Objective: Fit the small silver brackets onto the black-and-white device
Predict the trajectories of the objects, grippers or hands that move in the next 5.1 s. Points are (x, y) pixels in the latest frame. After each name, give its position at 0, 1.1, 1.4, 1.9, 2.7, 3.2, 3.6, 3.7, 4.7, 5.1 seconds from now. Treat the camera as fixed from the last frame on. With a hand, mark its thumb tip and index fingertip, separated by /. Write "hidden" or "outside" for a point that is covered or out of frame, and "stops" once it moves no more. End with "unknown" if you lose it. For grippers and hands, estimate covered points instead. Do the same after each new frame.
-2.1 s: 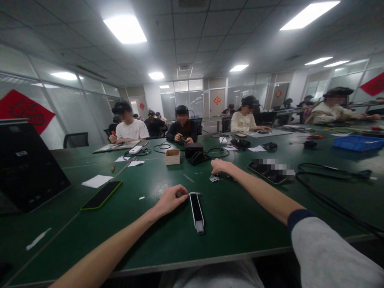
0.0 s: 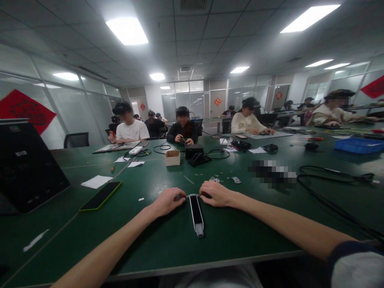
left hand: (184, 200)/(187, 199) (187, 200)/(189, 195) (187, 200)/(189, 195) (186, 201)/(189, 196) (184, 197)/(185, 191) (183, 188)/(182, 187) (183, 197)/(185, 196) (182, 198)/(184, 197) (185, 198)/(186, 201) (186, 197)/(185, 204)
right hand: (201, 198)/(202, 198) (214, 178)/(211, 177) (213, 177)/(212, 178) (217, 175)/(216, 175) (212, 170)/(214, 171) (182, 186)/(183, 189) (195, 189)/(194, 189) (198, 190)/(197, 191) (201, 197)/(201, 197) (202, 197)/(201, 197)

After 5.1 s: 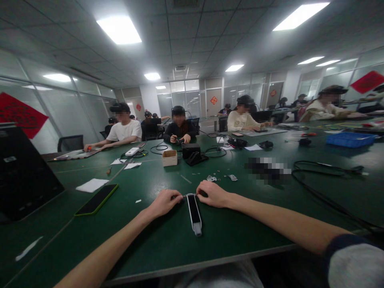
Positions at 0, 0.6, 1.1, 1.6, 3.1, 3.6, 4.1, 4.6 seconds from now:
small silver bracket: (211, 178) (211, 178) (206, 179) (202, 180) (180, 201) stops
left hand: (183, 197)/(182, 203) (184, 196)/(186, 199) (183, 200)/(184, 200) (183, 198)/(184, 200) (180, 192)/(180, 196) (182, 192)/(182, 195) (182, 190)/(182, 186) (181, 189)/(175, 196)
right hand: (199, 196)/(198, 196) (198, 197)/(198, 196) (209, 177)/(209, 176) (203, 177)/(202, 177) (201, 194)/(200, 194) (199, 195)/(198, 196) (205, 178)/(207, 176) (232, 176)/(233, 174)

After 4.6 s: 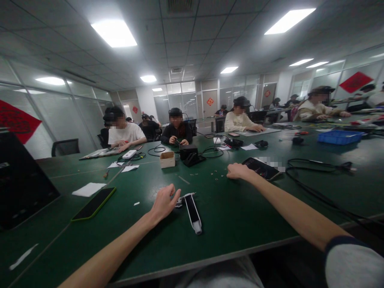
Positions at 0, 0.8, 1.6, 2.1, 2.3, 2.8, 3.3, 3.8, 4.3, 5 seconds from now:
small silver bracket: (228, 176) (227, 176) (199, 193) (196, 195) (197, 194) (199, 197) stops
left hand: (179, 190)/(173, 197) (179, 192)/(183, 183) (180, 200)/(180, 200) (180, 199)/(181, 200) stops
right hand: (229, 176)/(230, 174) (227, 177)/(230, 174) (196, 198)/(196, 193) (194, 199)/(193, 195) (193, 199)/(193, 195) (217, 180)/(214, 178) (210, 185)/(208, 185) (196, 194)/(195, 194) stops

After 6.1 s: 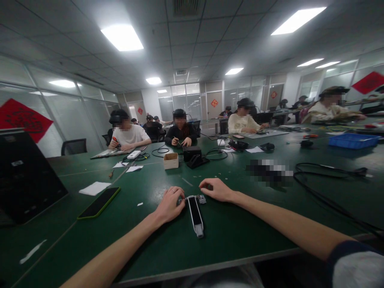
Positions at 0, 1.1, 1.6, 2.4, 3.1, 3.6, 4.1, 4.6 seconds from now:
left hand: (184, 200)/(184, 200) (189, 201)/(189, 198) (187, 198)/(191, 195) (183, 200)/(183, 200) (183, 201)/(184, 200) (183, 200)/(183, 202) stops
right hand: (202, 189)/(200, 188) (191, 197)/(189, 195) (191, 196)/(190, 193) (203, 193)/(202, 192) (200, 198)/(200, 197) stops

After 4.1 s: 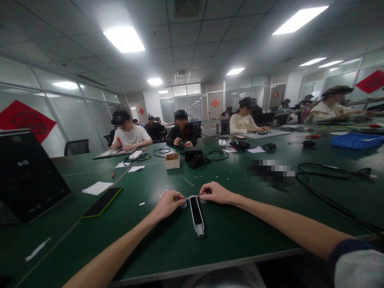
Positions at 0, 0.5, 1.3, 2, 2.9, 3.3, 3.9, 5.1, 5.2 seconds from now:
right hand: (200, 198)/(201, 197) (200, 199)/(201, 198) (201, 199)/(201, 198) (201, 199)/(201, 198) (210, 180)/(210, 179) (217, 178)/(216, 179) (205, 196)/(203, 194) stops

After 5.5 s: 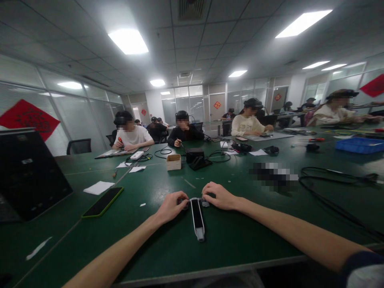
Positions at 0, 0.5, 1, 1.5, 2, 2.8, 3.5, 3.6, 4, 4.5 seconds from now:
left hand: (188, 201)/(189, 202) (188, 200)/(189, 202) (188, 200)/(189, 202) (187, 202)/(189, 201) (186, 199)/(188, 195) (194, 206)/(193, 211) (184, 205)/(184, 205) (185, 204)/(185, 205) stops
right hand: (204, 197)/(204, 200) (205, 196)/(203, 198) (206, 197)/(203, 199) (222, 182)/(219, 178) (217, 184)/(214, 183) (196, 209)/(193, 207) (205, 200)/(206, 199) stops

